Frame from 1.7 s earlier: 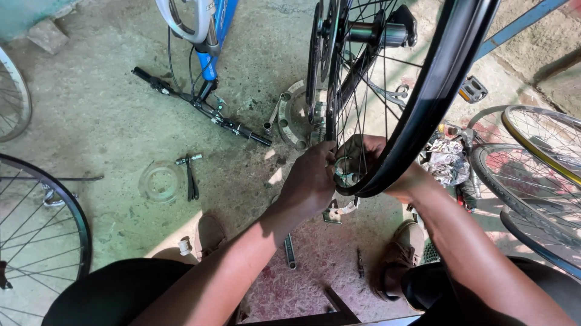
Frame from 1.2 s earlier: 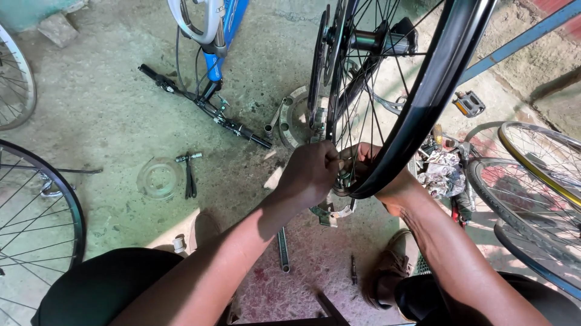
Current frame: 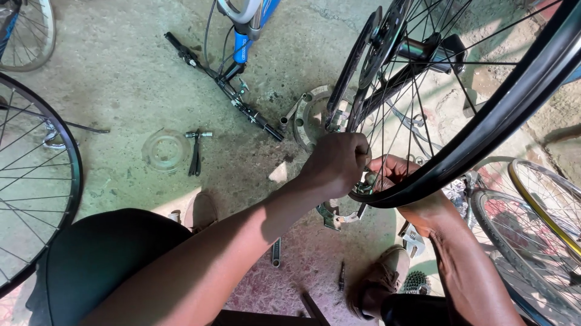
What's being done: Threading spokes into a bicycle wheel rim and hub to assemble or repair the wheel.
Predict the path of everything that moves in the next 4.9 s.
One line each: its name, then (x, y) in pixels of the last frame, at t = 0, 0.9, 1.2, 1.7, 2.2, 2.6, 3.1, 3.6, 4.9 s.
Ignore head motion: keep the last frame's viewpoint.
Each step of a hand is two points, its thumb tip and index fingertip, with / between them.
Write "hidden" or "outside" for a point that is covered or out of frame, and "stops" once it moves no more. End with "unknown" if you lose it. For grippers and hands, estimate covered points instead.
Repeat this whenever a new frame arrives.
left hand: (363, 158)/(367, 160) (378, 141)/(371, 154) (376, 146)/(369, 159) (379, 146)/(361, 178) (380, 141)/(355, 151) (388, 139)/(356, 145) (391, 141)/(360, 158) (391, 143)/(360, 185) (387, 137)/(370, 164)
right hand: (367, 176)/(365, 174) (391, 166)/(380, 154) (378, 180)/(371, 172) (366, 174)/(369, 175) (371, 174)/(374, 171) (377, 170)/(379, 164) (363, 167)/(371, 173) (372, 170)/(369, 175) (368, 169)/(368, 169)

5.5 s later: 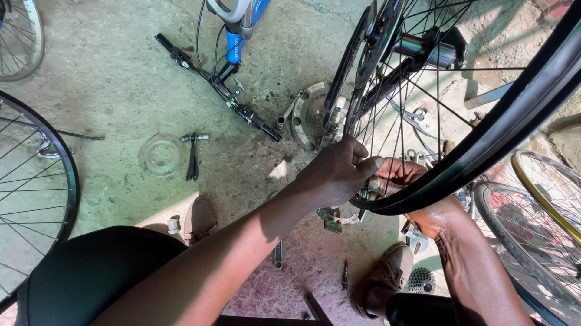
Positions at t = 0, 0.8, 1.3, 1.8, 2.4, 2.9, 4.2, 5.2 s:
round metal spoke wrench: (370, 187) (370, 187) (370, 186) (386, 169) (379, 186) hidden (373, 178) (375, 187)
left hand: (381, 164)/(369, 164) (382, 163)/(368, 167) (382, 158)/(368, 165) (383, 163)/(361, 167) (380, 159)/(358, 159) (380, 157)/(358, 160) (377, 151)/(354, 179) (374, 155)/(366, 176)
right hand: (371, 179)/(367, 168) (386, 176)/(381, 163) (379, 172)/(375, 158) (395, 173)/(385, 154) (369, 174)/(365, 177) (366, 177)/(365, 182) (389, 170)/(383, 163) (372, 185)/(374, 179)

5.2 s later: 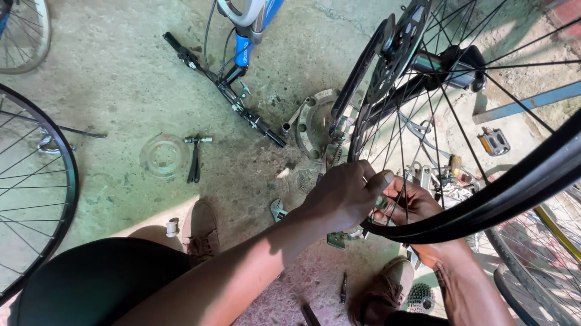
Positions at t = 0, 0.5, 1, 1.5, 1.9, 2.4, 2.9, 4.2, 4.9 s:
black spoked bicycle wheel: (449, 104) (455, 110) (453, 109) (448, 111) (449, 112) (448, 108) (449, 108) (453, 116) (444, 119)
round metal spoke wrench: (381, 205) (386, 207) (379, 208) (379, 203) (379, 199) (379, 193) hidden (372, 201) (347, 194)
left hand: (385, 175)/(374, 194) (398, 179)/(367, 181) (406, 178)/(368, 184) (400, 181)/(363, 187) (410, 179)/(369, 185) (385, 157)/(374, 196) (394, 175)/(368, 163) (378, 155)/(372, 167) (384, 166)/(373, 184)
right hand: (379, 202)/(382, 196) (373, 194)/(380, 196) (380, 191)/(384, 193) (374, 192)/(381, 203) (373, 197)/(383, 206) (381, 184)/(378, 184) (379, 192)/(382, 195) (404, 201)/(398, 206) (383, 183)/(380, 183)

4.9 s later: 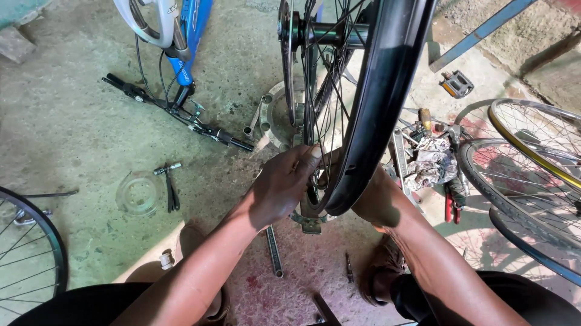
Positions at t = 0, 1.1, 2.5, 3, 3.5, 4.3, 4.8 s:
black spoked bicycle wheel: (359, 83) (360, 78) (365, 83) (367, 73) stops
left hand: (314, 146)/(318, 164) (306, 130)/(322, 156) (316, 164)/(306, 151) (321, 168)/(308, 170) (319, 170)/(304, 166) (320, 171)/(306, 170) (316, 154)/(316, 168)
right hand: (350, 157)/(348, 158) (354, 160)/(352, 159) (349, 174)/(347, 170) (334, 170)/(331, 163) (332, 174)/(332, 172) (327, 171)/(328, 169) (328, 181)/(319, 174)

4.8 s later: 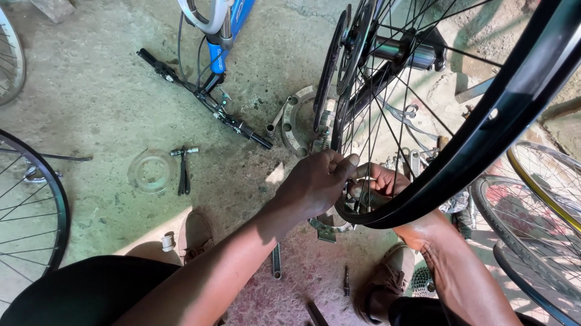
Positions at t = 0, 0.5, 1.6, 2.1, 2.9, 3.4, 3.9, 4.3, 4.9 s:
left hand: (356, 164)/(347, 177) (347, 171)/(351, 181) (350, 166)/(340, 174) (351, 168)/(340, 176) (352, 167)/(335, 167) (358, 169)/(342, 169) (355, 163)/(341, 164) (355, 166)/(340, 167) (359, 162)/(342, 169)
right hand: (358, 192)/(349, 184) (376, 179)/(367, 174) (349, 190)/(349, 196) (351, 186)/(352, 191) (350, 183)/(354, 186) (346, 188)/(354, 188) (357, 193)/(354, 183) (364, 184)/(361, 172) (348, 179)/(352, 177)

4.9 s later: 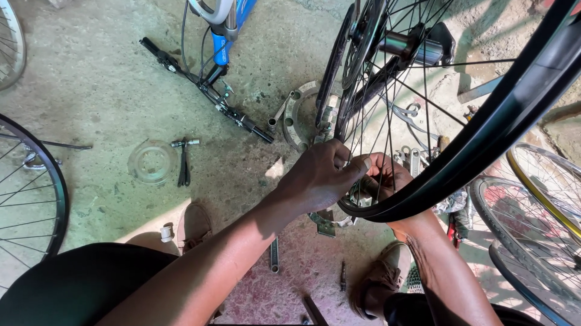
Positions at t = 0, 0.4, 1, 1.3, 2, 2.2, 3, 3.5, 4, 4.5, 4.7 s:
black spoked bicycle wheel: (430, 89) (430, 89) (430, 90) (430, 89) (429, 89) (427, 88) (432, 81) (430, 83) (429, 86) (442, 91) (442, 104)
left hand: (367, 154)/(348, 161) (370, 156)/(350, 162) (368, 156)/(349, 161) (369, 156)/(348, 160) (361, 146)/(348, 152) (367, 146)/(360, 164) (354, 161)/(351, 160) (357, 162)/(351, 165) (358, 157)/(353, 162) (371, 159)/(348, 161) (362, 152)/(352, 156)
right hand: (353, 172)/(356, 171) (348, 167)/(358, 176) (353, 177)/(352, 177) (354, 180)/(353, 177) (361, 185)/(351, 174) (366, 185)/(355, 171) (364, 173)/(366, 165) (356, 181)/(356, 180) (360, 188)/(364, 181) (353, 189)/(360, 179) (356, 186)/(359, 182)

